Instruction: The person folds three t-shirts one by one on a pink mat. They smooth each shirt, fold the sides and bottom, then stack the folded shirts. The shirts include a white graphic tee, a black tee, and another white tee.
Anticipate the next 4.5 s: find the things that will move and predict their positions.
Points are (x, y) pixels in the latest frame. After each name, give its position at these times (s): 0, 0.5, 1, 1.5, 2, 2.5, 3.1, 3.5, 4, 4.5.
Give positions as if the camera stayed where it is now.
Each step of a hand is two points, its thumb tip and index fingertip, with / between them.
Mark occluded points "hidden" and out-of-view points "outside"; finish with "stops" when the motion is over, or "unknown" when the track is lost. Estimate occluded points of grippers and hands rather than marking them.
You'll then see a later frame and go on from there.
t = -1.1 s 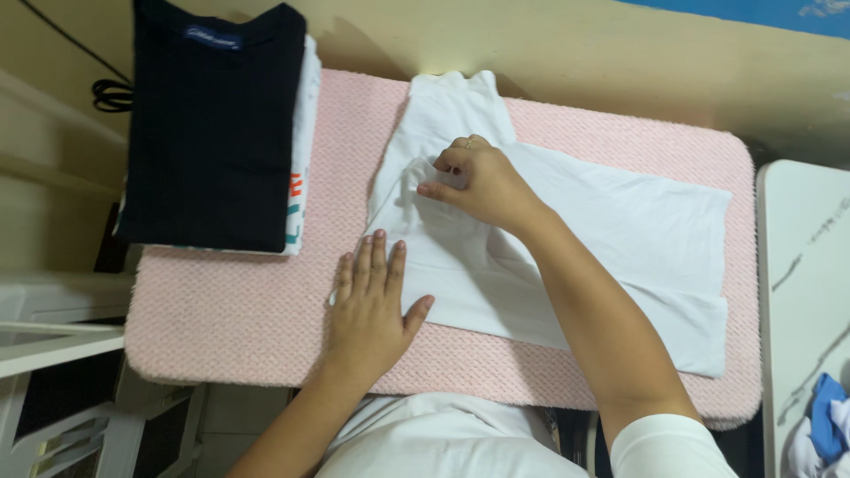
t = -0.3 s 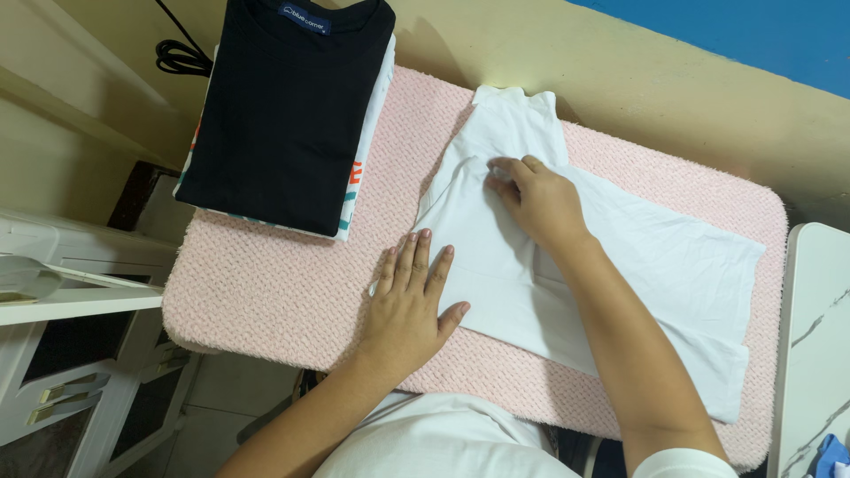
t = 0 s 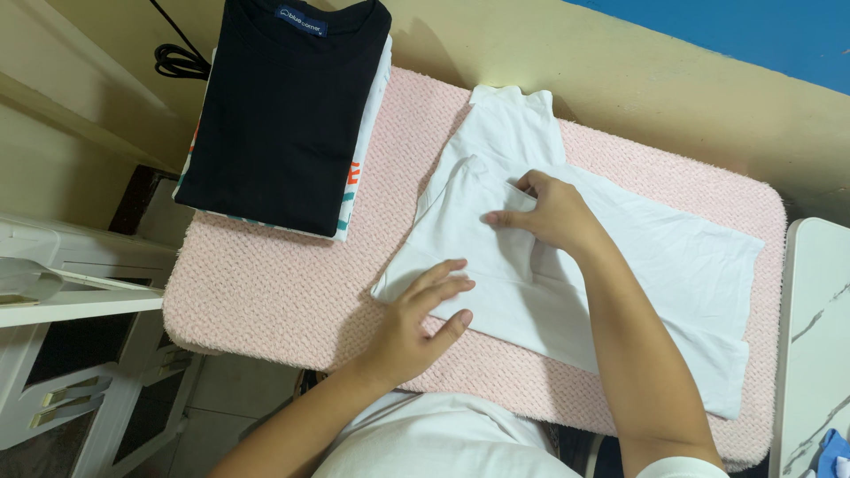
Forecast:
plain white t-shirt: (568, 266) (578, 257) (576, 250) (559, 252) (551, 246) (548, 246) (571, 256) (564, 281) (589, 291) (583, 288)
left hand: (465, 313)/(469, 283) (437, 260)/(437, 233) (471, 305)/(465, 250) (464, 189)/(446, 154) (436, 127)/(426, 115) (458, 80)/(425, 77) (478, 87)/(473, 67) (407, 263)/(419, 240) (418, 293)/(438, 285) (446, 226)/(433, 194)
right hand: (490, 215)/(522, 188) (480, 315)/(458, 302) (491, 333)/(507, 261) (733, 222)/(753, 202) (732, 227)/(739, 220) (725, 231)/(734, 221) (777, 289)/(785, 286) (728, 342)/(729, 333) (513, 298)/(502, 268) (502, 226)/(526, 197)

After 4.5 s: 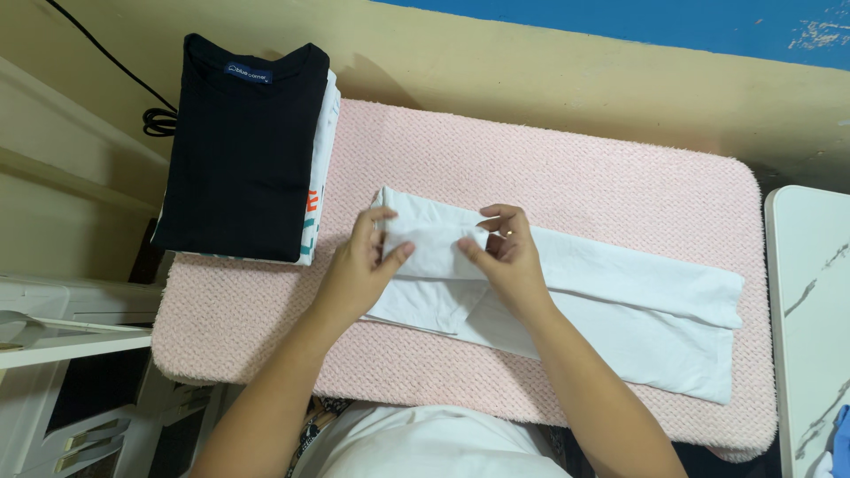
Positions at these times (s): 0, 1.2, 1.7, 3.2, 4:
plain white t-shirt: (547, 295) (534, 290) (493, 270) (457, 271) (481, 247)
left hand: (409, 251)/(395, 223) (473, 270)/(455, 221) (509, 287)/(517, 268) (396, 234)/(383, 201) (433, 218)/(470, 218)
right hand: (463, 244)/(484, 214) (695, 308)/(751, 311) (582, 289)/(601, 255) (518, 279)/(569, 243) (455, 383)/(448, 375)

